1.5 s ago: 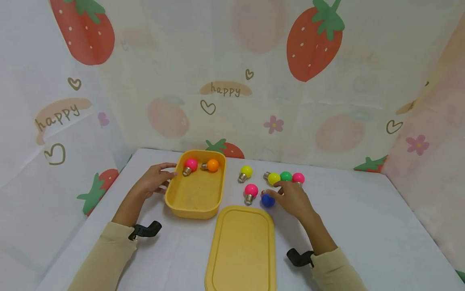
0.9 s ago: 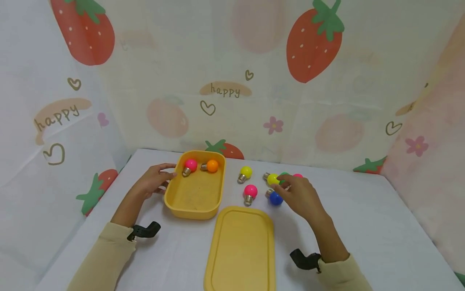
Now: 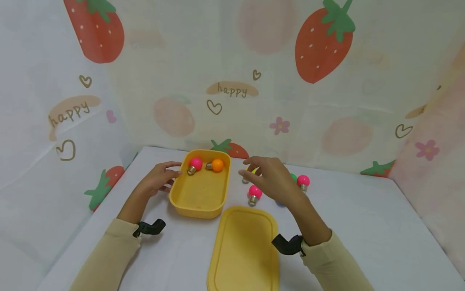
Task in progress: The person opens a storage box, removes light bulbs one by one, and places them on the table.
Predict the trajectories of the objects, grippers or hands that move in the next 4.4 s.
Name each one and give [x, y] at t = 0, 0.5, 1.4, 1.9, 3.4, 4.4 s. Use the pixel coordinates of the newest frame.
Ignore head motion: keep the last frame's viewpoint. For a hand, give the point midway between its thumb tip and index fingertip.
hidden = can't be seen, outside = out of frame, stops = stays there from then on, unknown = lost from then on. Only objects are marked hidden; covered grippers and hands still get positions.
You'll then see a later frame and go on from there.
right hand: [238, 169] [217, 158] [195, 156] [195, 156] [194, 164] [196, 155]

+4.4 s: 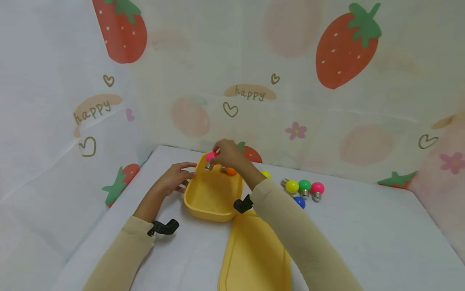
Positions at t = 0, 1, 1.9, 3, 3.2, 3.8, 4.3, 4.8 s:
pink light bulb: [211, 158] [227, 161] [248, 171] [284, 187] [291, 189] [308, 194] [314, 197] [317, 200]
right hand: [210, 157] [226, 159] [246, 168] [279, 182] [285, 184] [300, 188] [306, 191] [310, 193]

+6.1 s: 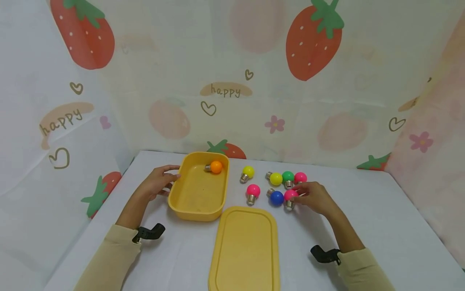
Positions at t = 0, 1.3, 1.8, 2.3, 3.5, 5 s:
right hand: [285, 192] [286, 187] [283, 184] [270, 183] [222, 163] [207, 168]

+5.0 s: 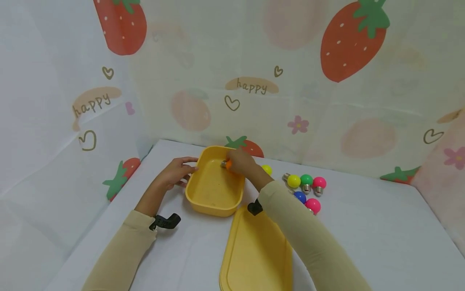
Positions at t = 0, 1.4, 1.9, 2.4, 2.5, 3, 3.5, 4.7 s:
orange light bulb: [228, 164] [231, 162] [240, 163] [257, 167] [261, 168] [278, 173] [297, 183] [338, 203]
right hand: [224, 164] [226, 163] [235, 163] [252, 166] [256, 166] [271, 171] [290, 181] [327, 198]

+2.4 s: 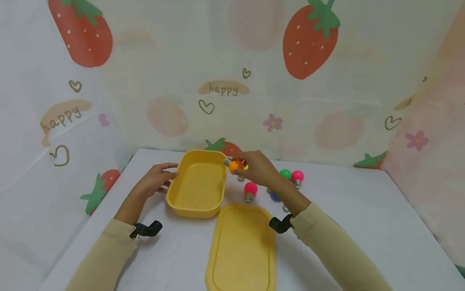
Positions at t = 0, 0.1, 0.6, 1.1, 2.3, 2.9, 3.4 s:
orange light bulb: [235, 166] [238, 167] [254, 170] [273, 178] [312, 194] [316, 198] [312, 201]
right hand: [229, 165] [233, 166] [247, 169] [265, 177] [302, 190] [307, 194] [303, 197]

